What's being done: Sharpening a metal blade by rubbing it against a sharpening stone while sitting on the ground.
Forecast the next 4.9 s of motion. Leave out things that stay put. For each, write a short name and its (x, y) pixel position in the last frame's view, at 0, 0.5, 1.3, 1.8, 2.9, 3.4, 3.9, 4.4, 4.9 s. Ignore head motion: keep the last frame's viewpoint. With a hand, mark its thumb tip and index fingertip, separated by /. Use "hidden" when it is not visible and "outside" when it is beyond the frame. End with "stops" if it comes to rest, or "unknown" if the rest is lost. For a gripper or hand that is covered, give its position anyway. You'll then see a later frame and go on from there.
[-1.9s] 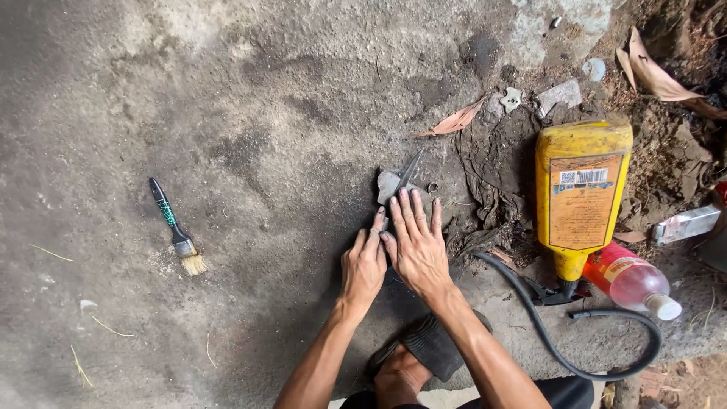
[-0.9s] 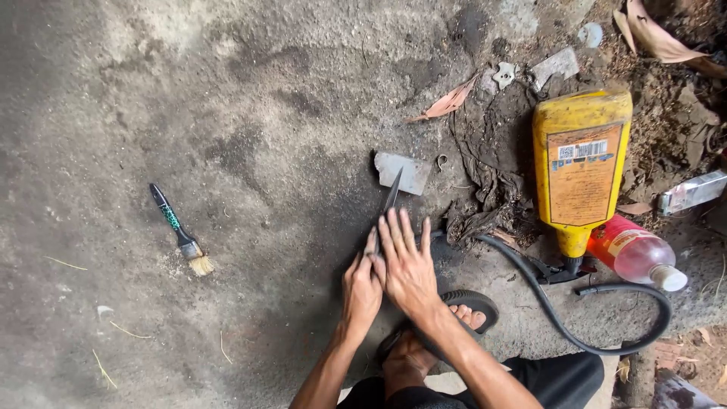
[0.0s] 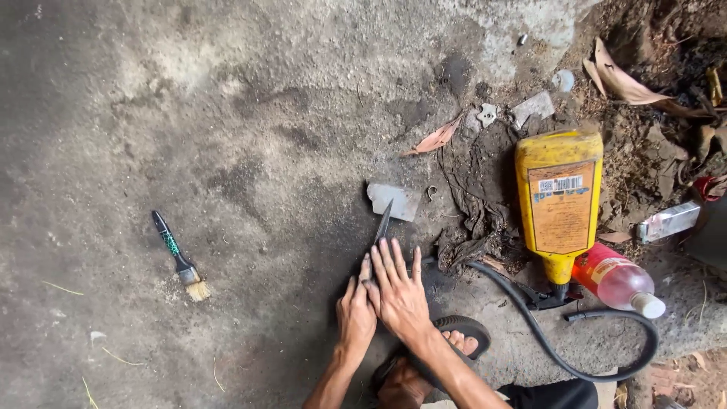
knife with gray handle: (374, 251) (378, 227) (384, 321) (409, 332) (404, 342) (400, 229) (390, 244) (402, 204) (397, 240)
left hand: (371, 278)/(368, 254) (371, 258)/(374, 241) (378, 354)/(377, 326) (387, 348)/(417, 351) (385, 350)/(408, 355) (389, 272)/(388, 258) (381, 285)/(381, 268) (385, 257)/(388, 240) (387, 290)/(385, 270)
right hand: (368, 277)/(374, 244) (365, 256)/(374, 223) (383, 349)/(385, 311) (445, 292)/(419, 275) (439, 282)/(427, 286) (384, 263)/(393, 230) (376, 273)/(384, 243) (390, 241)/(398, 207) (388, 273)/(395, 240)

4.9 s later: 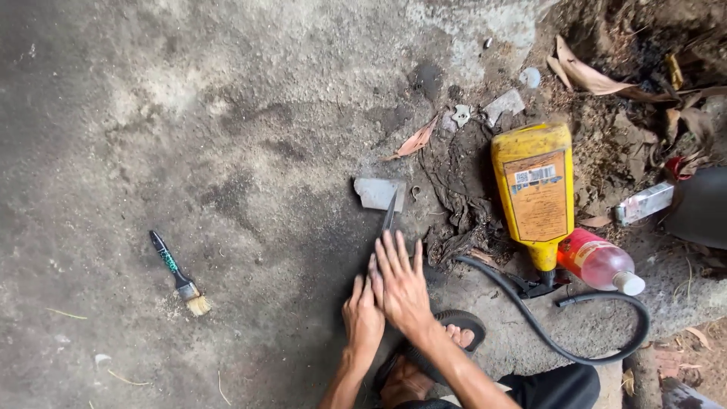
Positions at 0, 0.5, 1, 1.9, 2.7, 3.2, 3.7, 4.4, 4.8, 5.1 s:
knife with gray handle: (381, 240) (381, 245) (384, 299) (413, 335) (381, 254) (387, 240) (380, 238) (377, 210) (376, 239) (376, 244)
flat gray sharpening stone: (379, 194) (379, 194) (379, 194) (379, 194) (379, 194) (379, 194) (379, 194) (379, 194) (387, 219) (396, 232)
left hand: (375, 289)/(373, 269) (373, 287)/(372, 267) (379, 351)/(373, 321) (384, 351)/(407, 353) (376, 287)/(368, 261) (372, 278)/(373, 266) (368, 283)/(367, 262) (367, 266)/(367, 242) (371, 284)/(368, 261) (370, 289)/(365, 267)
right hand: (373, 271)/(378, 240) (371, 272)/(377, 241) (386, 334)/(388, 295) (450, 283)/(427, 289) (398, 237)/(412, 215) (372, 264)/(386, 230) (368, 265)/(380, 231) (366, 242)/(377, 208) (369, 259)/(378, 228) (363, 264)/(372, 230)

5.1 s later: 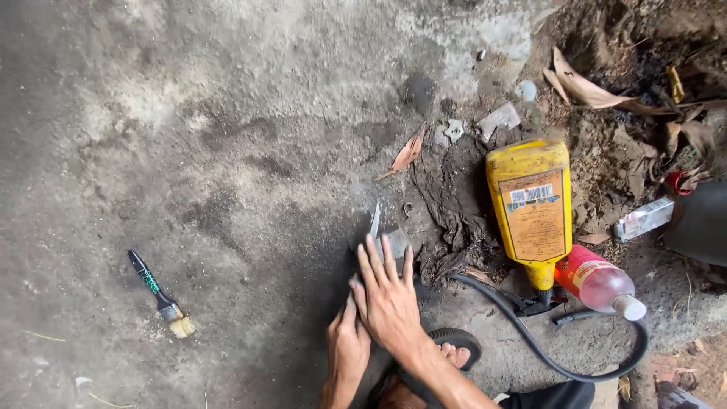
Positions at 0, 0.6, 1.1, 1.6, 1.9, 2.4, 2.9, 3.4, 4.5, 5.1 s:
knife with gray handle: (366, 259) (372, 253) (338, 279) (360, 282) (370, 249) (366, 260) (369, 210) (370, 261) (373, 261) (364, 227)
flat gray sharpening stone: (387, 247) (385, 238) (384, 248) (383, 217) stops
left hand: (360, 307)/(355, 283) (359, 313)/(360, 299) (341, 317)/(328, 292) (353, 327)/(350, 300) (361, 304)/(360, 280) (356, 301)/(354, 276) (359, 271)/(356, 246) (359, 310)/(356, 282) (366, 304)/(361, 276) (355, 279)/(354, 258)
right hand: (352, 283)/(362, 246) (347, 300)/(358, 262) (393, 281)/(400, 240) (342, 316)/(357, 273) (348, 290)/(364, 251) (346, 285)/(359, 248) (348, 251)/(362, 213) (345, 294)/(363, 253) (351, 285)/(369, 245) (348, 260)/(363, 222)

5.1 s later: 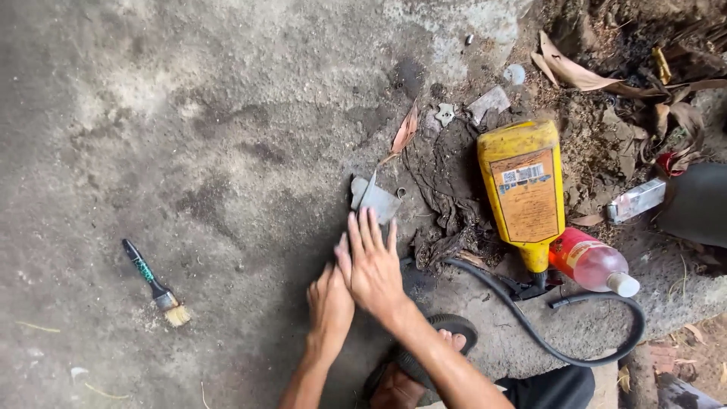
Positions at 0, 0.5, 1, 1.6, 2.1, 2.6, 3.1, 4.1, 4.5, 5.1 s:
knife with gray handle: (354, 223) (362, 222) (355, 263) (367, 289) (382, 336) (384, 333) (389, 313) (364, 322) (358, 257) (350, 305)
left hand: (346, 275)/(345, 255) (351, 270)/(349, 249) (346, 310)/(343, 291) (355, 331)/(365, 283) unknown
right hand: (338, 252)/(353, 216) (343, 245)/(357, 209) (335, 287)/(349, 251) (414, 238)/(402, 199) (427, 274)/(411, 251) (445, 290)/(428, 273) (426, 279)/(424, 254) (467, 247)/(454, 251) (385, 269)/(386, 234) (353, 336)/(348, 290)

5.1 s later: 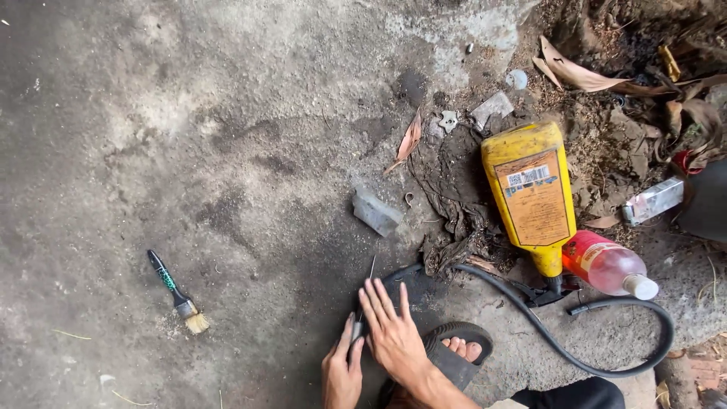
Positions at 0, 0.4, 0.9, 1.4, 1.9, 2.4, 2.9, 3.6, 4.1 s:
knife with gray handle: (362, 307) (371, 213) (368, 249) (371, 229) (374, 224) (371, 265) (376, 242) (375, 261) (394, 305)
left hand: (362, 339)/(354, 315) (369, 243)/(362, 221) (364, 286)/(356, 259) (367, 268)/(358, 239) (369, 261)/(360, 234) (374, 309)/(359, 281) (375, 288)/(363, 255) (377, 303)/(364, 273) (380, 337)/(407, 312)
right hand: (366, 337)/(359, 291) (383, 244)/(378, 203) (366, 280)/(371, 241) (368, 259)/(375, 221) (373, 250)/(376, 214) (369, 295)/(372, 258) (374, 266)/(375, 231) (375, 282)/(377, 249) (439, 251)/(430, 217)

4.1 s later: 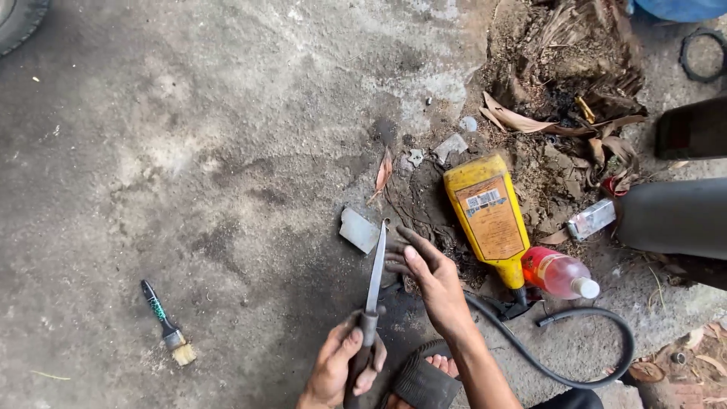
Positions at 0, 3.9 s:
left hand: (359, 332)/(383, 312) (301, 218)/(282, 194)
right hand: (406, 251)/(399, 227) (403, 201)/(407, 187)

